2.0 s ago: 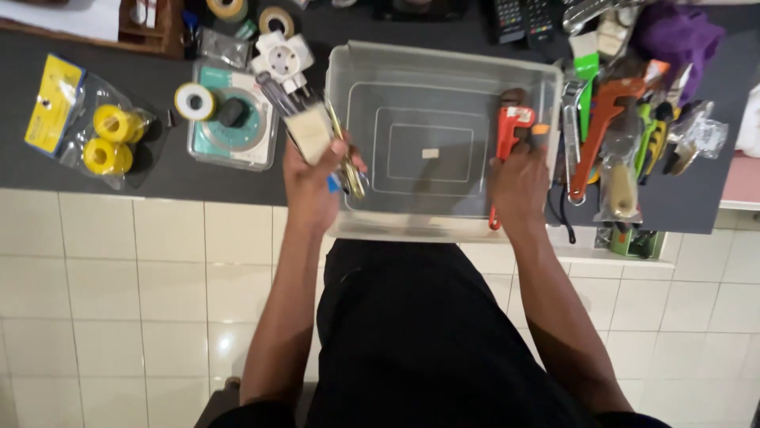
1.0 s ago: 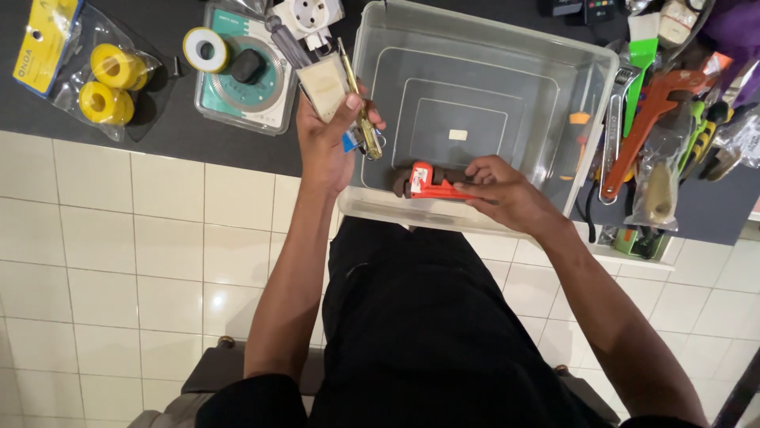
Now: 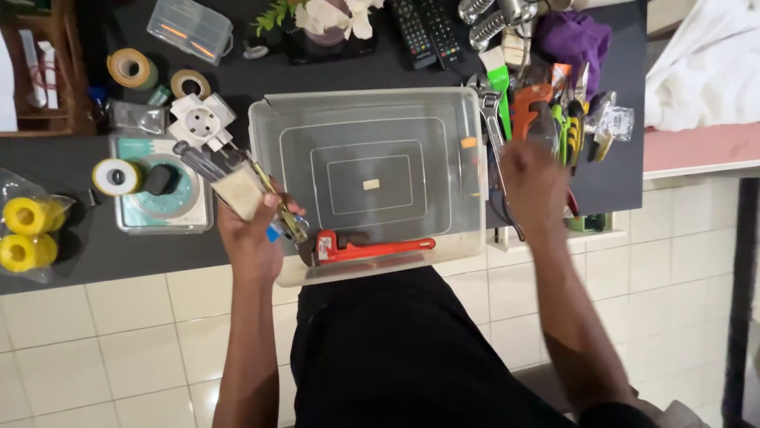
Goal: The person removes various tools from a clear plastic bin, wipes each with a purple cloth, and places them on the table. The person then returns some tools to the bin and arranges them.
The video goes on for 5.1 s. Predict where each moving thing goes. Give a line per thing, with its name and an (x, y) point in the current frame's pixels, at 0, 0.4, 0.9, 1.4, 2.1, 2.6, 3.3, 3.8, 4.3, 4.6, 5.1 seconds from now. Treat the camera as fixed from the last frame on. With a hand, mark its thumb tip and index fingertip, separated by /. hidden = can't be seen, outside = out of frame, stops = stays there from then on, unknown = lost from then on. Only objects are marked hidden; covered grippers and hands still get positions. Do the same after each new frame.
orange pipe wrench: (526, 113) (516, 123) (517, 101) (570, 86) (383, 118) (350, 118) (353, 118) (359, 111) (360, 114) (367, 120) (397, 168)
bundle of spanners and small tools with a beige block: (243, 193) (229, 205) (227, 213) (222, 207) (229, 211) (231, 231) (244, 234) (246, 232) (252, 237) (245, 237) (222, 225)
thin yellow tester screwdriver: (277, 202) (265, 211) (266, 222) (261, 214) (269, 221) (268, 239) (278, 243) (284, 242) (289, 246) (283, 249) (259, 242)
left hand: (272, 192)/(254, 179) (261, 205)/(242, 189) (256, 211)/(237, 193) (254, 206)/(234, 188) (260, 209)/(240, 198) (265, 233)/(242, 214) (275, 235)/(252, 220) (280, 234)/(257, 218) (283, 235)/(260, 221) (279, 239)/(256, 225) (255, 234)/(237, 211)
right hand: (498, 153)/(496, 151) (511, 102)/(550, 69) (510, 79)/(513, 70) (566, 60)/(578, 32) (385, 139)/(364, 94) (346, 138)/(327, 98) (363, 139)/(360, 108) (371, 123)/(371, 107) (366, 129)/(367, 101) (368, 149)/(360, 104) (391, 174)/(393, 173)

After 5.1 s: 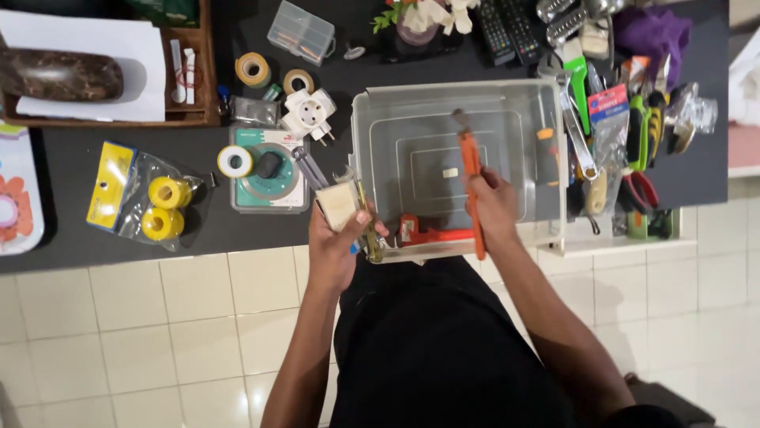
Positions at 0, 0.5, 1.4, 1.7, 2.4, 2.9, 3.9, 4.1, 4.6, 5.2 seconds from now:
orange pipe wrench: (471, 172) (461, 131) (434, 111) (446, 112) (454, 112) stops
bundle of spanners and small tools with a beige block: (340, 206) (332, 214) (355, 221) (369, 216) (423, 192) (400, 186) (330, 192) (330, 194) (324, 201) (356, 188)
thin yellow tester screwdriver: (368, 222) (354, 234) (385, 236) (413, 223) (461, 195) (519, 170) (470, 155) (392, 176) (369, 174) (380, 173)
left hand: (368, 214)/(350, 195) (359, 225)/(344, 205) (382, 228)/(363, 212) (401, 216)/(376, 204) (443, 195)/(425, 182) (422, 187)/(406, 172) (351, 187)/(335, 175) (353, 190)/(336, 177) (347, 196)/(331, 185) (379, 186)/(364, 171)
right hand: (467, 177)/(467, 177) (455, 114)/(463, 130) (451, 126)/(449, 116) (463, 124)/(462, 114) (445, 216)/(448, 190) (503, 186)/(507, 176) (452, 185)/(459, 169) (393, 200)/(387, 178) (361, 185)/(369, 180) (398, 199)/(395, 189)

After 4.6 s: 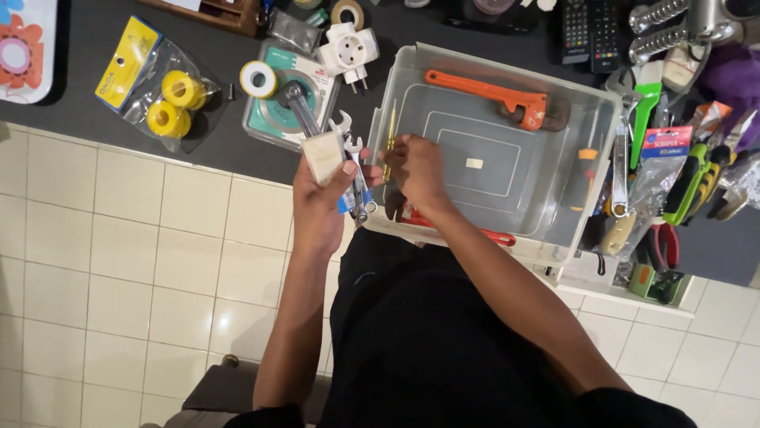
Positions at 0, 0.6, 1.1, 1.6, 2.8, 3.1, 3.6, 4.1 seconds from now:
bundle of spanners and small tools with a beige block: (330, 159) (369, 156) (465, 184) (503, 190) (396, 186) (370, 182) (373, 180) (360, 178)
left hand: (355, 162)/(343, 145) (394, 162)/(384, 141) (489, 195)/(478, 175) (529, 201)/(511, 179) (420, 196)/(408, 169) (396, 189)/(384, 161) (395, 187)/(385, 158) (384, 185)/(374, 157)
right hand: (379, 153)/(390, 151) (409, 180)/(411, 169) (536, 219)/(537, 211) (505, 225)/(525, 191) (601, 188)/(594, 169) (603, 190)/(599, 168) (590, 204)/(599, 181) (612, 200)/(614, 195)

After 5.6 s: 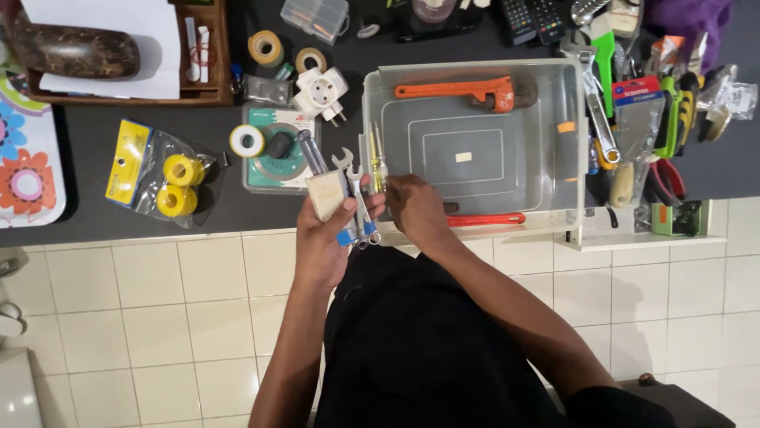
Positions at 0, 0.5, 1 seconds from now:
bundle of spanners and small tools with a beige block: (334, 195) (367, 191) (416, 178)
thin yellow tester screwdriver: (381, 164) (403, 152) hidden
left hand: (355, 198)/(345, 176) (390, 195)/(378, 171) (441, 181)/(423, 159)
right hand: (385, 197)/(385, 186) (562, 178)/(565, 173) (572, 173)/(570, 183)

